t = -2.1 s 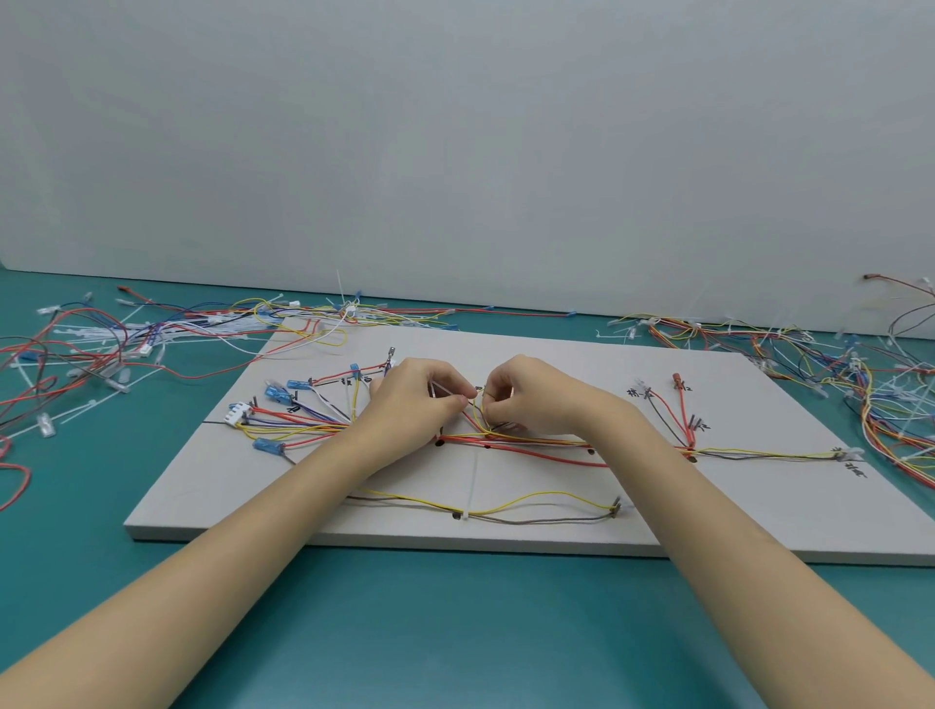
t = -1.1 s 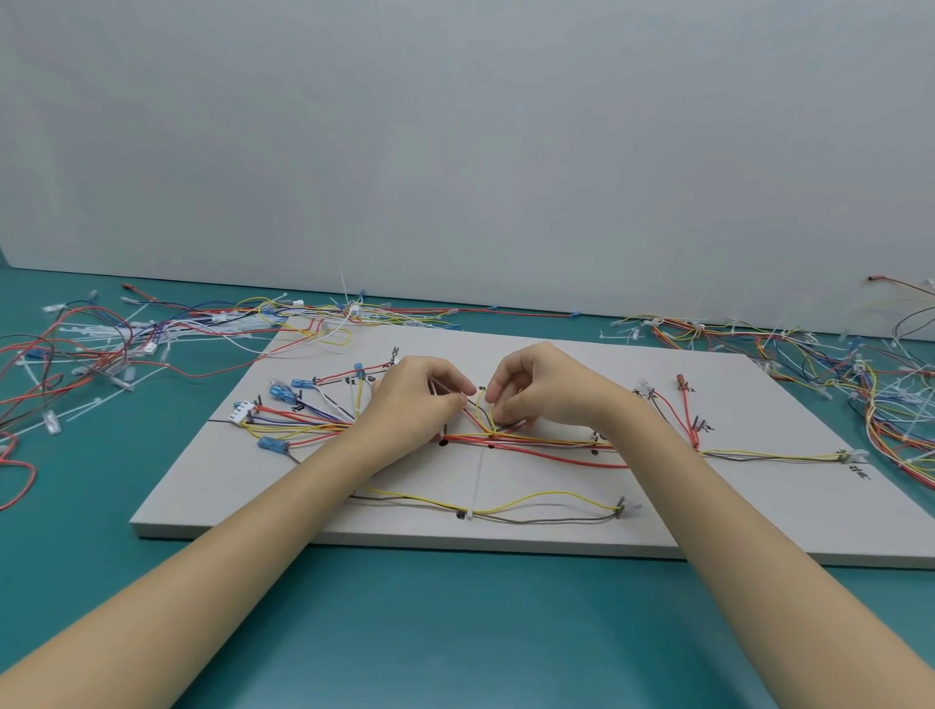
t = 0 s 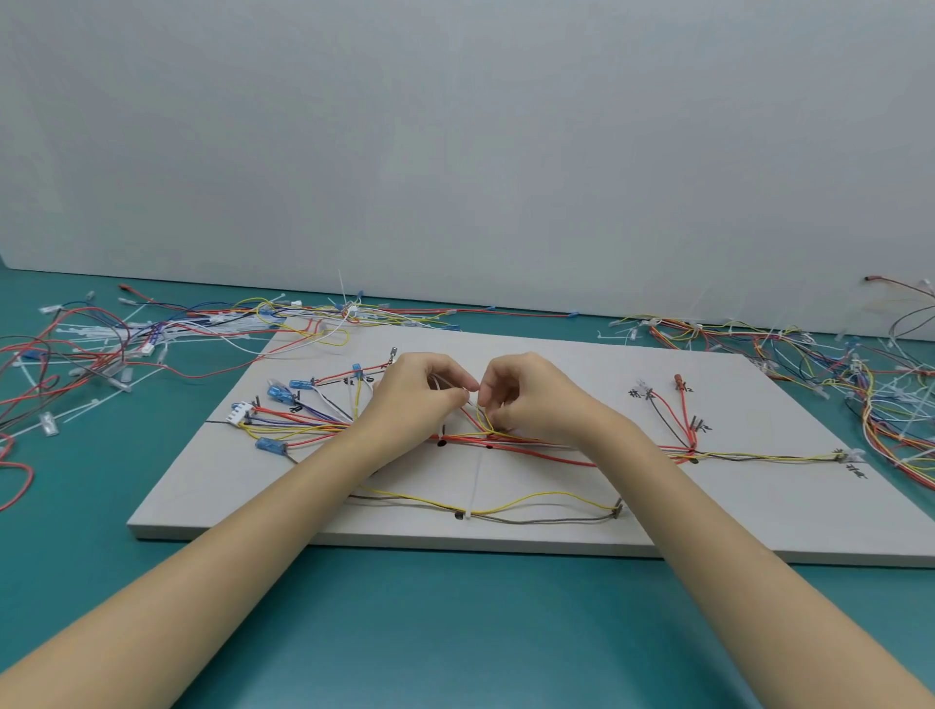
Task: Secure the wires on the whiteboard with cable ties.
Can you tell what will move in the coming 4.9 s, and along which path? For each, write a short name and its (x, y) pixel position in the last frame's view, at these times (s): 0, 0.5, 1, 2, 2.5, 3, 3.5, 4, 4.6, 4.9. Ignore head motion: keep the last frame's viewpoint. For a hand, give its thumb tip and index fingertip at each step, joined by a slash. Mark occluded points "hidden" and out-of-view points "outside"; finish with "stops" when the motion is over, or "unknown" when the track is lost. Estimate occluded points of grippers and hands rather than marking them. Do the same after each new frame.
white cable tie: (478, 405) (483, 407) (485, 418) (485, 416) (487, 420) (490, 430) (490, 432) (493, 422) stops
left hand: (462, 392)/(479, 390) (467, 399)/(487, 402) (475, 402)/(500, 409) (479, 409)/(483, 398) (486, 413)/(490, 403) (493, 416)/(492, 405) (494, 416)/(494, 405) (487, 416)/(498, 410) (490, 405)/(492, 407) (490, 413)/(487, 408)
right hand: (502, 415)/(483, 407) (502, 425)/(498, 412) (531, 428)/(517, 435) (516, 431)/(514, 434) (517, 425)/(513, 425) (509, 433)/(520, 456) (507, 432)/(515, 457) (521, 425)/(504, 410) (503, 437)/(511, 430) (516, 436)/(529, 440)

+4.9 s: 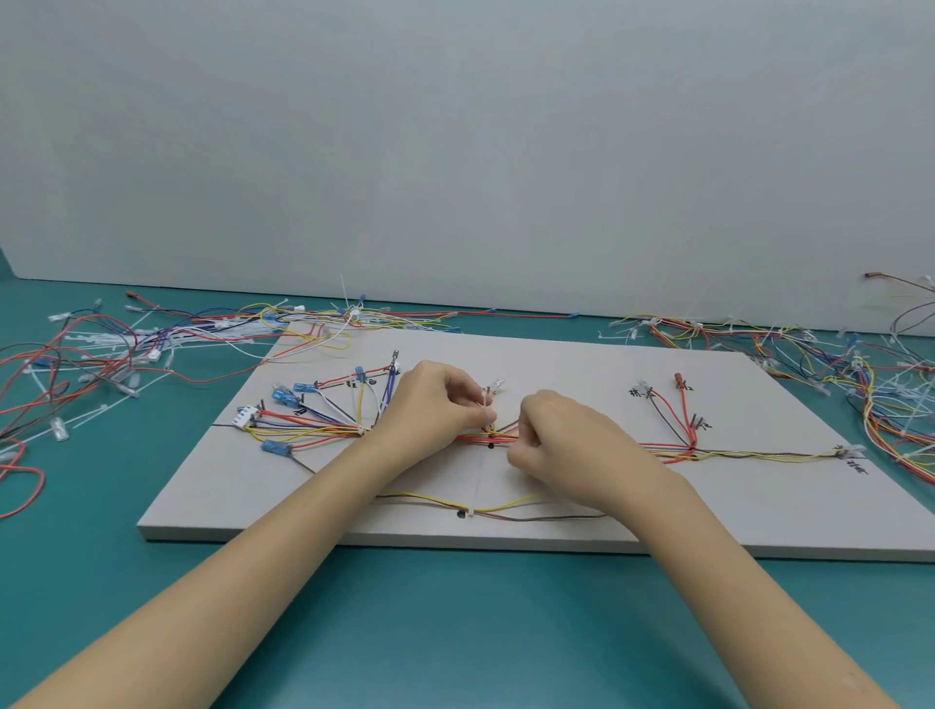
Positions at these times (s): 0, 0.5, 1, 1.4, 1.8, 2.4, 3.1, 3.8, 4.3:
right hand: (517, 435)/(530, 439) (500, 411)/(498, 423) (502, 411)/(495, 416) (493, 418)/(494, 408) (498, 410)/(493, 414) (502, 420)/(512, 404) (503, 419)/(513, 407) (498, 415)/(510, 406) (496, 423)/(490, 415)

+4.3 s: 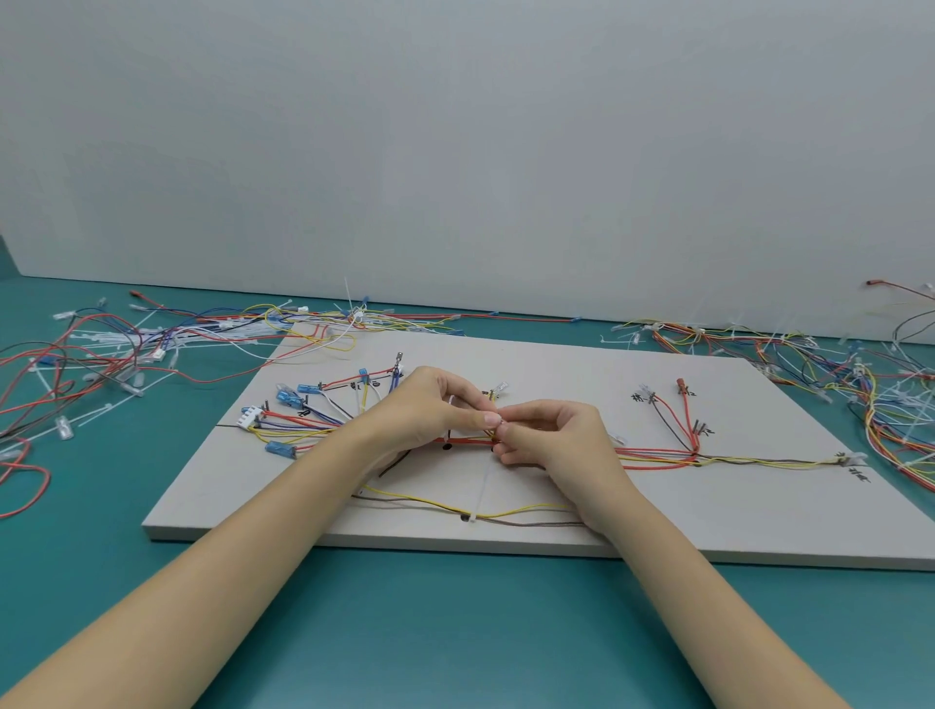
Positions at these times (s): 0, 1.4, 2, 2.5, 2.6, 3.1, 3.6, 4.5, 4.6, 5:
left hand: (499, 422)/(496, 416) (509, 410)/(494, 403) (505, 408)/(496, 418) (503, 387)/(492, 400) (460, 341)/(454, 356) (224, 379)/(163, 368) (214, 388)/(162, 363) (233, 361)/(225, 350) (206, 371)/(195, 347) (184, 380)/(196, 366)
right hand: (499, 426)/(494, 418) (499, 430)/(498, 439) stops

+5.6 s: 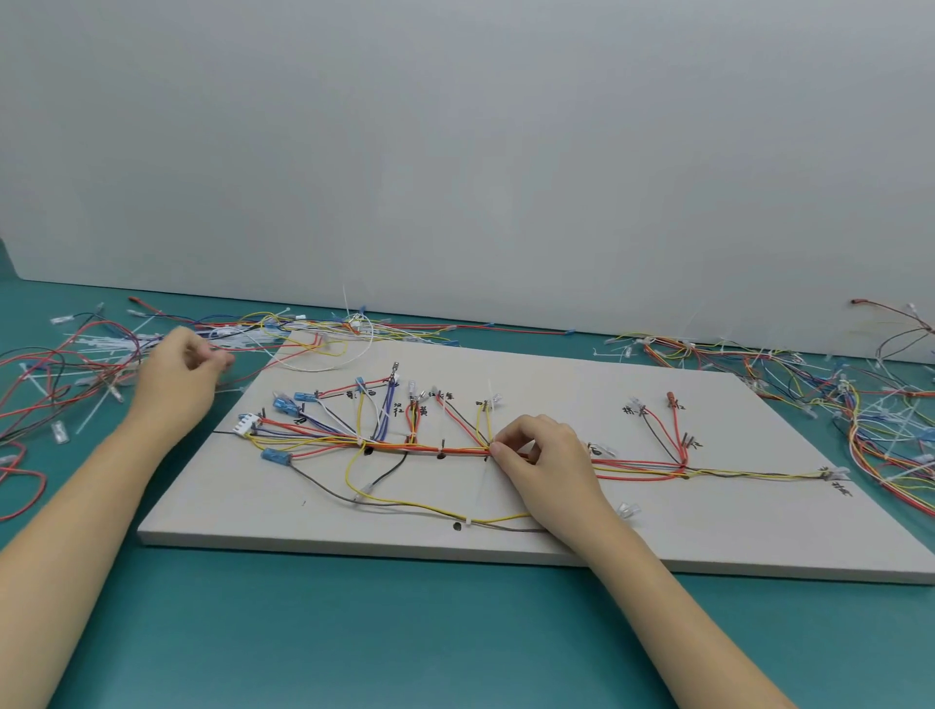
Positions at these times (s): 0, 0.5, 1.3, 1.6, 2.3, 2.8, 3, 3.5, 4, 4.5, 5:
white board: (514, 443) (514, 443) (514, 443) (514, 443) (514, 443) (514, 443) (514, 443) (512, 444) (441, 456) stops
multicolored wire harness: (488, 452) (487, 452) (487, 452) (487, 452) (487, 452) (487, 453) (488, 453) (487, 453) (414, 464) stops
white cable tie: (226, 390) (232, 390) (468, 408) (487, 412) (605, 431) hidden hidden hidden hidden (573, 426) (566, 410)
left hand: (223, 353)/(212, 359) (240, 386)/(239, 389) (476, 378)/(471, 376) (496, 380)/(491, 393) (445, 416)/(446, 424) (493, 460)/(459, 453) (467, 442)/(448, 446) (464, 443)/(449, 446) (384, 459)/(360, 457) (486, 431)/(478, 418) (457, 456)/(446, 457)
right hand: (494, 441)/(491, 449) (493, 441)/(490, 449) (468, 431)/(460, 418) (481, 425)/(466, 429) (590, 425)/(608, 431) (588, 430)/(605, 452) (590, 431)/(606, 453) (589, 433)/(605, 454) (523, 441)/(544, 466) (560, 373)/(533, 401) (572, 379)/(546, 392)

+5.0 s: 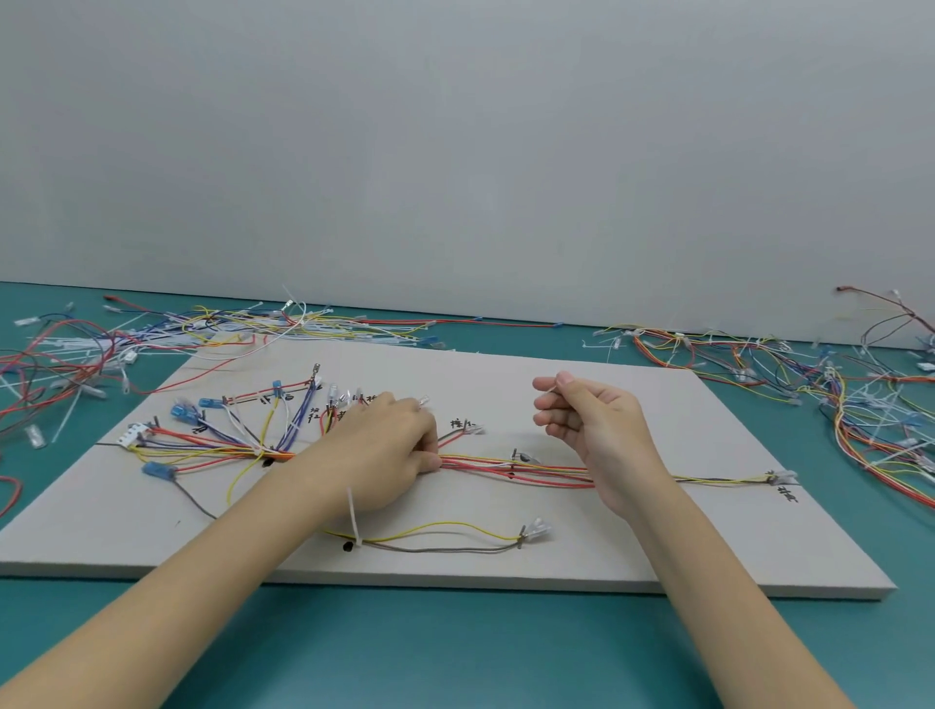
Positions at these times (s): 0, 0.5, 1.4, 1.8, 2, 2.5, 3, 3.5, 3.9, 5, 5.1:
white cable tie: (552, 402) (493, 446) (539, 412) (502, 441) (497, 445) (499, 453) (509, 454) (512, 452) (505, 444) stops
left hand: (445, 451)/(433, 452) (492, 440)/(491, 452) (485, 454)/(477, 457) (484, 450)/(475, 450) (485, 457)/(487, 451) (525, 524)/(509, 484) (522, 483)/(508, 491) (518, 444)/(526, 471) (505, 450)/(484, 438) (501, 445)/(469, 433) (501, 445)/(469, 433)
right hand: (559, 372)/(533, 385) (522, 380)/(497, 393) (558, 376)/(545, 378) (508, 411)/(495, 414) (499, 422)/(490, 428) (500, 420)/(491, 427) (501, 420)/(491, 429) (501, 433)/(496, 436) stops

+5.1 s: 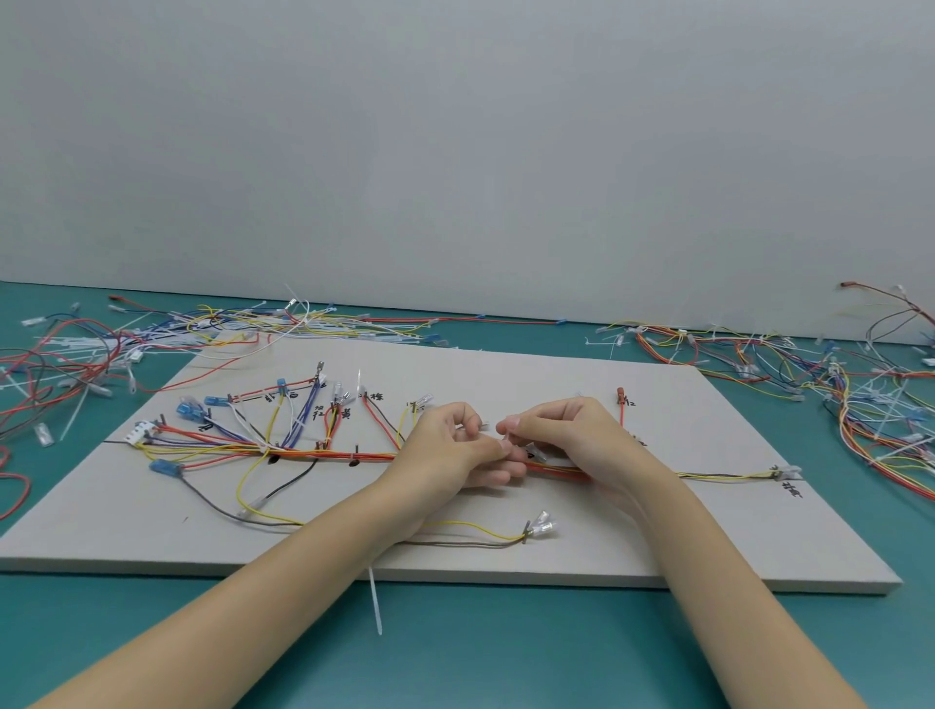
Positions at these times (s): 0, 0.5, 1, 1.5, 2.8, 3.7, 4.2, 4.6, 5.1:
white cable tie: hidden hidden hidden hidden hidden (341, 317) (364, 295) (506, 333) (545, 385)
left hand: (505, 442)/(473, 429) (512, 446)/(513, 437) (510, 439)/(510, 437) (513, 454)/(519, 456) (360, 327)/(338, 324) (329, 323)/(337, 326) (344, 293)/(345, 286) (478, 335)/(475, 321) (523, 400)/(530, 388)
right hand: (503, 424)/(499, 435) (505, 433)/(507, 433) (505, 419)/(511, 433) (518, 391)/(518, 407) (540, 392)/(524, 411) (535, 398)/(519, 421) (539, 397)/(522, 418) (546, 363)/(528, 372) (564, 372)/(552, 368)

